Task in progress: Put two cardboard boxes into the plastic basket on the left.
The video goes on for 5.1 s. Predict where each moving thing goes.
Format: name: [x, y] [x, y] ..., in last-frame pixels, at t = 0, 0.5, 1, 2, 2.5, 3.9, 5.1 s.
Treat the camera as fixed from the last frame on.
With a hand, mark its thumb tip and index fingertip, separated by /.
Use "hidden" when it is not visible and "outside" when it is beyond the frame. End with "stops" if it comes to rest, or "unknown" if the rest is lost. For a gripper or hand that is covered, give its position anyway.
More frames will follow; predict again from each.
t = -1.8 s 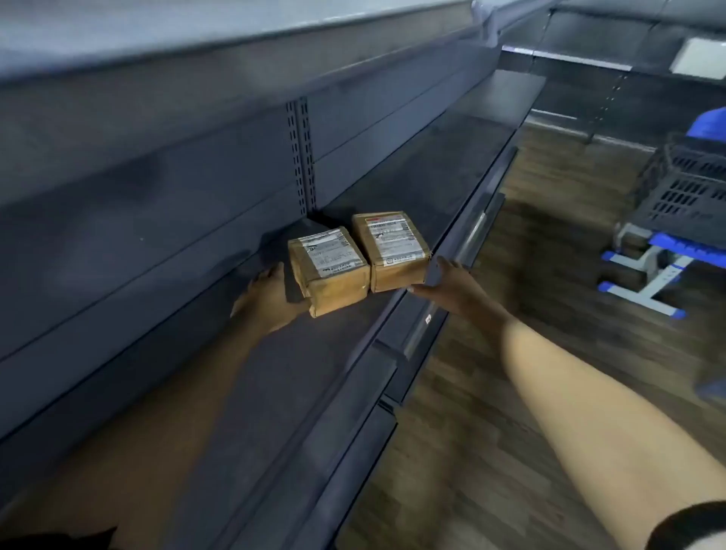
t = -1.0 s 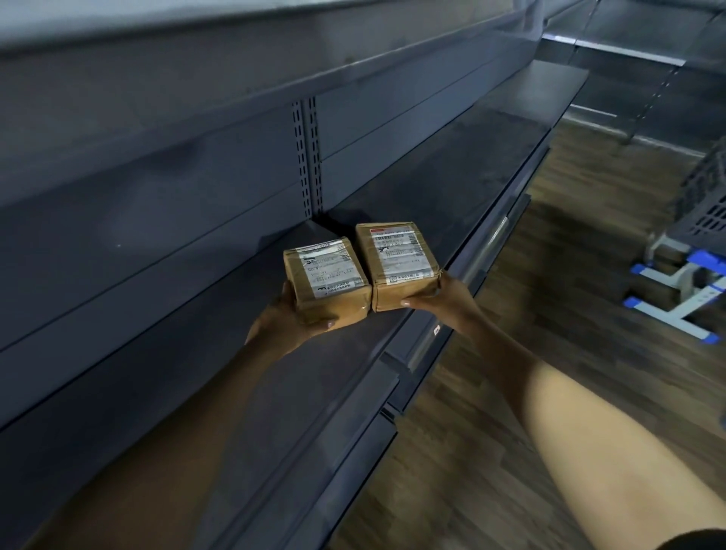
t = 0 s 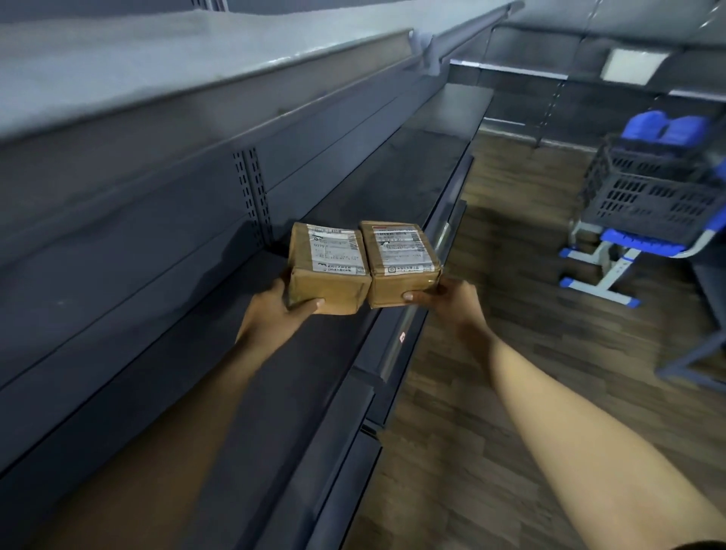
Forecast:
small cardboard box with white label: [329, 268] [444, 256] [566, 260] [624, 156] [616, 136] [633, 100] [658, 122]
small cardboard box with red-marked label: [400, 262] [538, 282] [669, 291] [691, 155] [664, 134] [658, 104] [667, 124]
left hand: [319, 301]/[297, 283] [427, 285]/[409, 268] [548, 282]/[538, 258] [612, 168]/[603, 156] [605, 145]/[599, 137] [624, 105]/[627, 102] [647, 127]/[651, 128]
right hand: [404, 296]/[415, 282] [532, 314]/[546, 315] [656, 316]/[669, 320] [680, 179]/[689, 181] [657, 153]/[662, 161] [650, 118]/[658, 122] [654, 132]/[658, 134]

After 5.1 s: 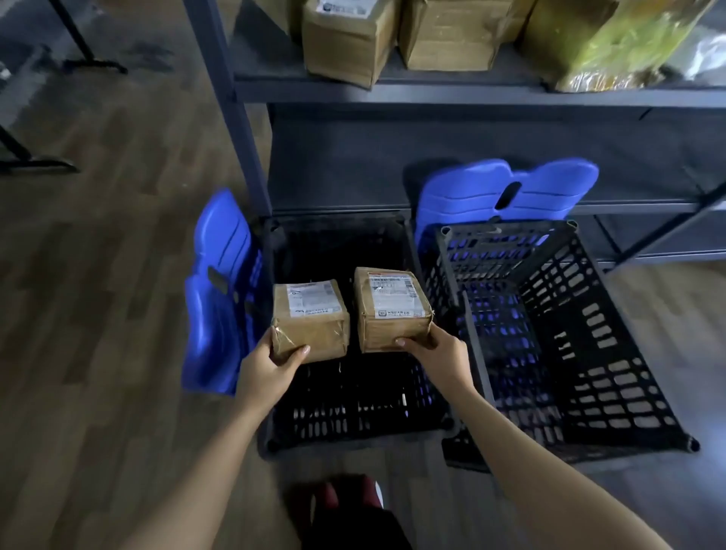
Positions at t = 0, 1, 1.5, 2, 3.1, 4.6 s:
small cardboard box with white label: [310, 320] [323, 342] [326, 341] [330, 311] [337, 292] [313, 293]
small cardboard box with red-marked label: [391, 308] [375, 352] [377, 370] stops
left hand: [306, 346]/[293, 332] [323, 367]/[312, 366] [325, 368]/[315, 364] [329, 344]/[302, 314] [316, 305]/[307, 274] [325, 363]/[306, 364]
right hand: [398, 339]/[406, 329] [373, 371]/[384, 368] [372, 382]/[375, 365] [359, 309]/[348, 326] [351, 312]/[369, 271] [319, 305]/[326, 302]

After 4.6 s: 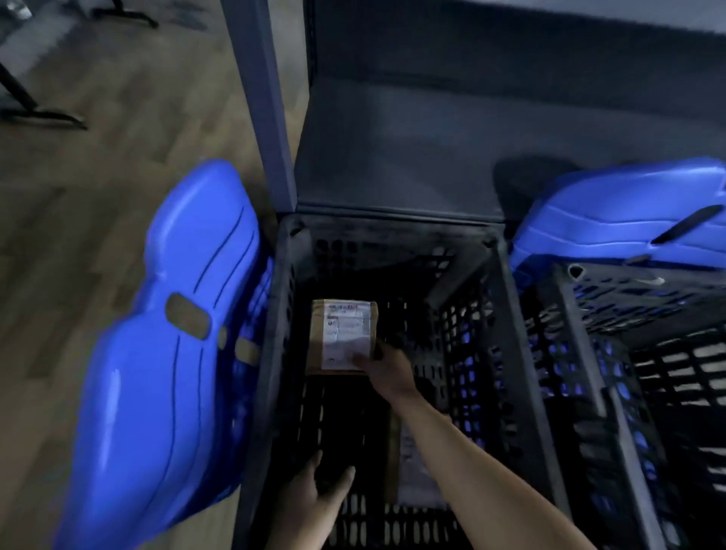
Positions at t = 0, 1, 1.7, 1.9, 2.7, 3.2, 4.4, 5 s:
small cardboard box with white label: [341, 337] [332, 313] stops
small cardboard box with red-marked label: [413, 467] [413, 467] [417, 458] [416, 457] [409, 409] [404, 355] [396, 328] [389, 318]
left hand: [349, 459]/[318, 443] [365, 432]/[349, 419] [392, 441]/[385, 431] [400, 449]/[394, 444] [392, 431]/[384, 422] [382, 383]/[380, 385] [363, 411]/[352, 400] [361, 411]/[351, 398]
right hand: [347, 354]/[357, 347] [333, 324]/[345, 323] [418, 421]/[447, 403] [422, 451]/[454, 441] [415, 417]/[417, 422] [417, 397]/[428, 375] [405, 347]/[406, 345] [399, 335]/[405, 336]

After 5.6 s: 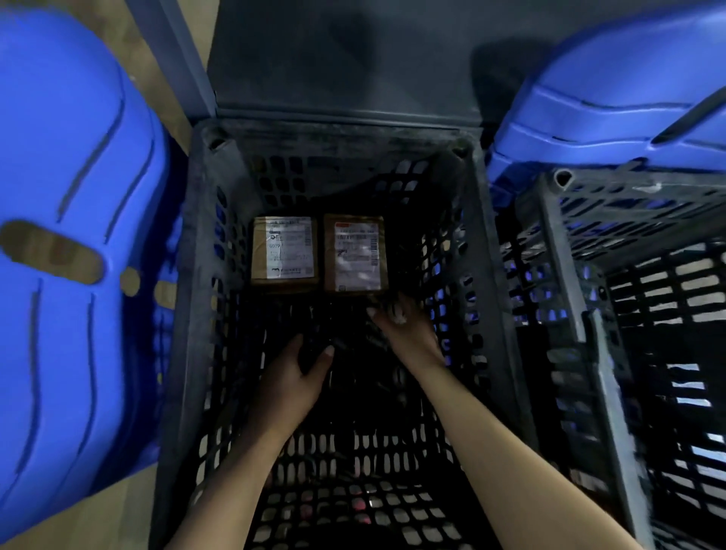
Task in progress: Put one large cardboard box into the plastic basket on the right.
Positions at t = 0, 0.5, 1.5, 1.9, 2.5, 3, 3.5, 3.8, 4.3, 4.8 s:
left hand: [329, 346]/[319, 330] [405, 297]/[342, 235] unknown
right hand: [370, 307]/[397, 289] [440, 308]/[484, 259] unknown

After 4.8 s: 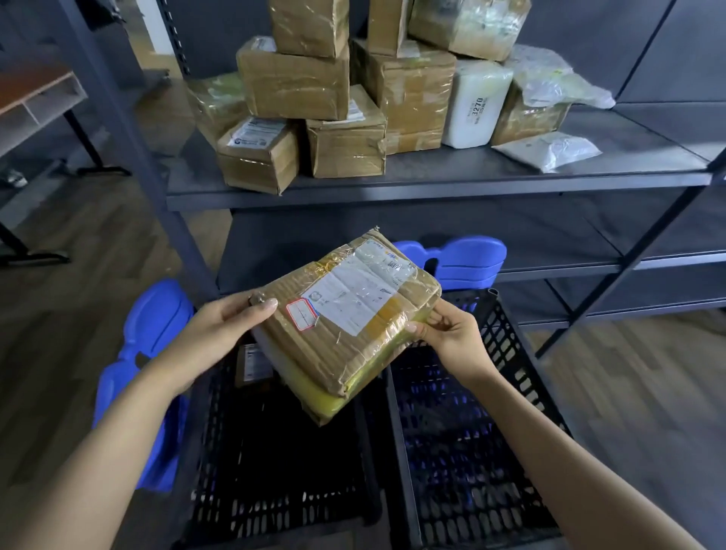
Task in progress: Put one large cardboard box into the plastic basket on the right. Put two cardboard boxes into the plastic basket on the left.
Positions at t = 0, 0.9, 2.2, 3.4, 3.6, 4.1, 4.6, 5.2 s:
large cardboard box with yellow tape: [344, 322] [342, 323] [357, 318] [437, 349] [428, 358] [409, 368] [407, 356] [407, 356]
left hand: [278, 302]/[288, 294] [324, 331]/[318, 325] [343, 330]/[330, 311] [410, 332]/[371, 317] [407, 333]/[374, 317] [408, 339]/[381, 319] [418, 333]/[391, 309] [444, 264]/[409, 233]
right hand: [406, 325]/[403, 305] [395, 291]/[380, 308] [384, 331]/[383, 302] [453, 357]/[450, 343] [441, 367]/[440, 355] [420, 377]/[420, 363] [424, 362]/[434, 348] [465, 260]/[473, 239]

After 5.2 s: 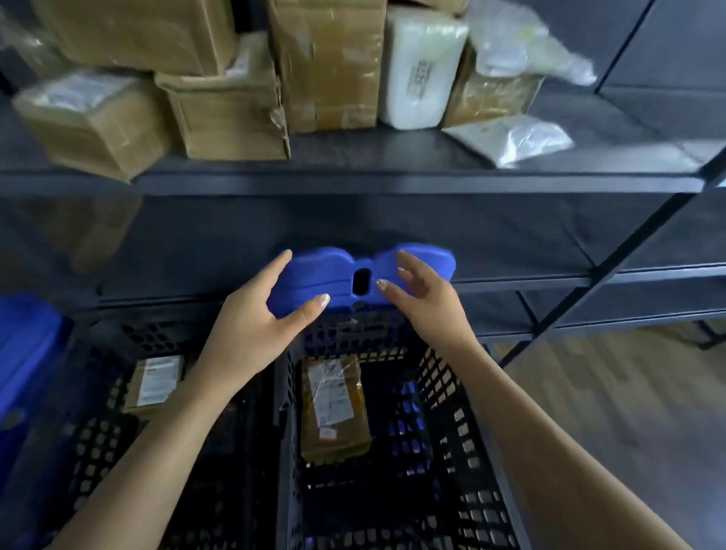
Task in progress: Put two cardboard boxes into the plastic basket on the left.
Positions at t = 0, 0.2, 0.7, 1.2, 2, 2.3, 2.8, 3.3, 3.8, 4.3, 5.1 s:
long cardboard box with white label: [142, 32] [142, 32] [142, 32] [142, 32] [142, 32] [142, 32] [144, 9] outside [30, 33] outside [23, 402]
medium cardboard box with large white label: outside outside outside outside outside outside outside outside outside [61, 135] [87, 347]
left hand: [323, 300]/[292, 245] [316, 254]/[281, 196] [265, 127]/[220, 78] [166, 25]/outside outside outside [100, 8]/outside outside outside outside outside
right hand: [377, 284]/[398, 251] [385, 232]/[407, 198] [365, 100]/[390, 75] [274, 4]/outside outside outside outside outside outside outside/[73, 169] [2, 433]/[109, 365]

